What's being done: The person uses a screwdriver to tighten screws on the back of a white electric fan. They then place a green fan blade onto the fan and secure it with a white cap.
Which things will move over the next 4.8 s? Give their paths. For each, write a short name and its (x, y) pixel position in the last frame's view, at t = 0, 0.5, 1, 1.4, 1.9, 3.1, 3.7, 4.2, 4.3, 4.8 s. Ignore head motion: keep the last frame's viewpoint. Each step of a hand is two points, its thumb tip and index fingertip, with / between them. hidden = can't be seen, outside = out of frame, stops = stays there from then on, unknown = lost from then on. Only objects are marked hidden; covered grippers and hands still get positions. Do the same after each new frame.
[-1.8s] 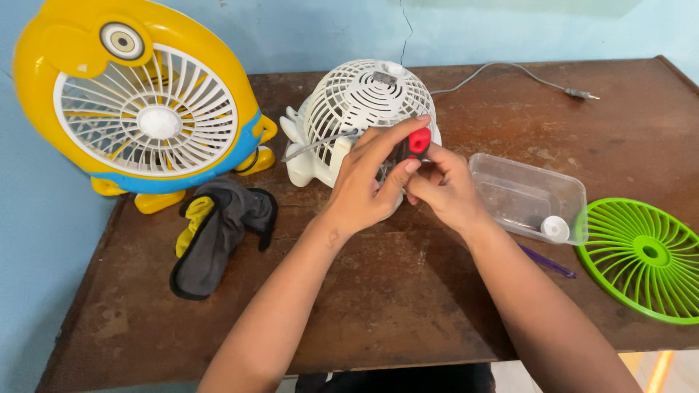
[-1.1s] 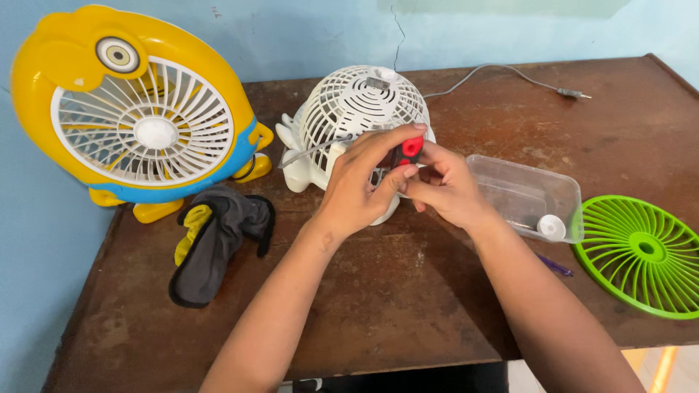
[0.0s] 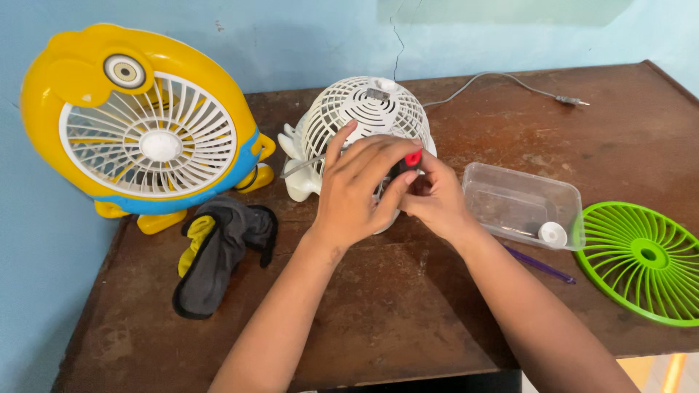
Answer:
left hand: (408, 174)/(412, 148) (422, 189)/(413, 149) (420, 186)/(415, 146) (408, 174)/(419, 146) (402, 168)/(411, 145) (408, 167)/(407, 146) (418, 171)/(415, 145) (422, 177)/(414, 146) (418, 174)/(415, 145) (423, 178)/(414, 146)
right hand: (397, 194)/(396, 163) (391, 199)/(396, 171) (397, 193)/(409, 167) (396, 195)/(397, 190) (398, 194)/(396, 192) (387, 195)/(394, 171) (387, 194)/(397, 181) (391, 194)/(403, 184) (392, 194)/(400, 174) (392, 192)/(407, 185)

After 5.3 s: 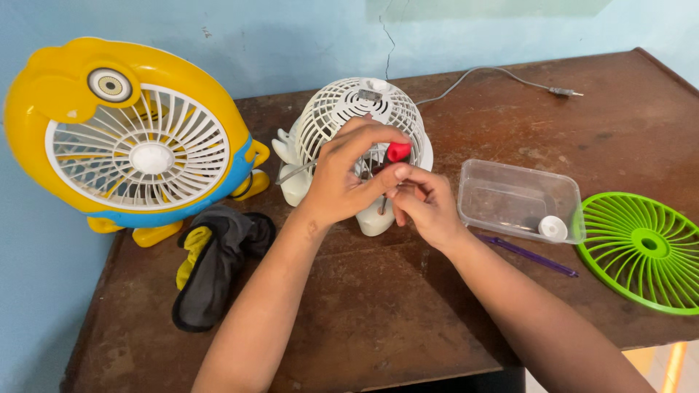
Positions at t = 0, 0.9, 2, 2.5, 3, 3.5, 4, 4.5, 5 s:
left hand: (405, 169)/(402, 141) (409, 171)/(404, 145) (410, 173)/(405, 145) (397, 162)/(401, 144) (387, 163)/(399, 139) (396, 154)/(402, 136) (399, 162)/(401, 141) (406, 172)/(403, 145) (406, 174)/(401, 148)
right hand: (393, 191)/(389, 187) (386, 191)/(404, 181) (385, 196)/(389, 174) (390, 190)/(396, 178) (387, 190)/(387, 175) (392, 187)/(392, 168) (394, 186)/(389, 163) (383, 193)/(395, 179) (381, 188)/(395, 173)

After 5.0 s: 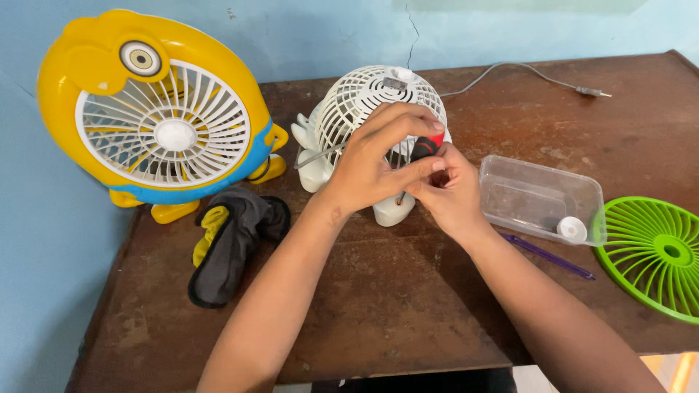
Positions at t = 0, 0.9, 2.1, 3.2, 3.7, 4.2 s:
left hand: (435, 164)/(432, 136) (418, 151)/(431, 125) (411, 151)/(424, 125) (419, 149)/(432, 123) (431, 148)/(431, 124) (440, 163)/(441, 132)

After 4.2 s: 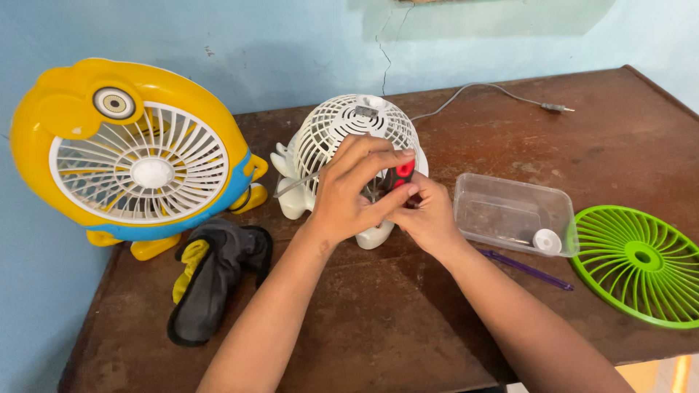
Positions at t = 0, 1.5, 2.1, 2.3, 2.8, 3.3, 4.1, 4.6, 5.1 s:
left hand: (409, 186)/(406, 157) (390, 169)/(399, 152) (390, 168)/(401, 151) (406, 182)/(402, 158) (392, 178)/(398, 155) (388, 171)/(398, 150) (401, 188)/(400, 156) (393, 178)/(399, 151) (384, 177)/(396, 152)
right hand: (382, 206)/(392, 197) (393, 203)/(390, 185) (388, 200)/(389, 175) (382, 199)/(395, 179) (381, 203)/(389, 186) (384, 201)/(390, 180) (380, 198)/(394, 188) (385, 200)/(397, 180) (385, 204)/(391, 188)

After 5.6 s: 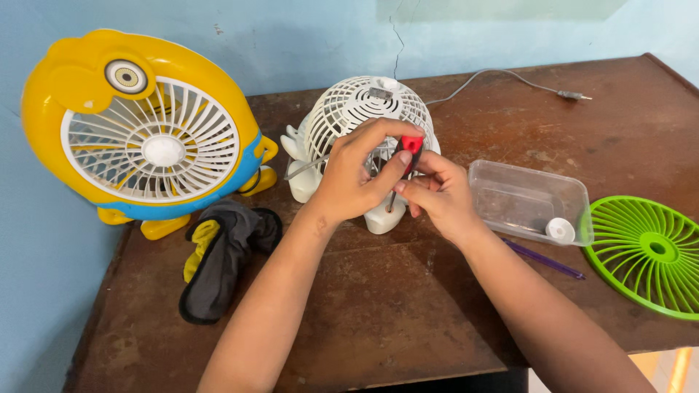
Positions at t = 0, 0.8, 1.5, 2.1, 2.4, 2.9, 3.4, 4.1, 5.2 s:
red and black screwdriver: (407, 158) (409, 161) (410, 160) (410, 160) (412, 162) (412, 166) (411, 165) (409, 166) (478, 135)
left hand: (405, 155)/(414, 134) (407, 158)/(418, 139) (412, 155)/(419, 139) (410, 156)/(420, 135) (423, 166)/(420, 141) (427, 182)/(424, 149) (405, 167)/(419, 148) (418, 176)/(416, 148) (434, 179)/(450, 167)
right hand: (401, 187)/(401, 166) (396, 190)/(401, 170) (392, 186)/(401, 168) (397, 189)/(401, 168) (388, 191)/(403, 169) (395, 189)/(403, 168) (398, 194)/(402, 178) (395, 185)/(407, 173) (461, 162)/(460, 149)

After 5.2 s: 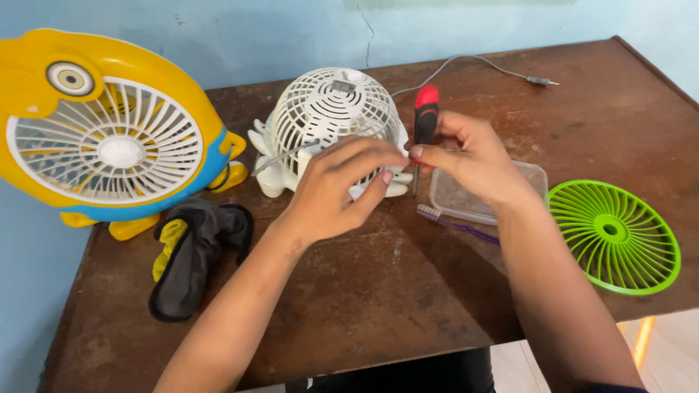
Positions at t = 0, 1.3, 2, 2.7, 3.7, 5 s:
red and black screwdriver: (424, 129) (462, 188) stops
white electric fan: (332, 131) (341, 136) (363, 105) (361, 99) (326, 112) (354, 110)
left hand: (384, 175)/(399, 163) (325, 160)/(296, 142) (318, 154)/(293, 144) (296, 159)/(280, 123) (340, 202)/(278, 135) (289, 123)/(264, 102)
right hand: (416, 154)/(415, 141) (410, 149)/(411, 123) (429, 113)/(456, 76) (370, 144)/(428, 99) (338, 183)/(341, 161) (416, 143)/(430, 110)

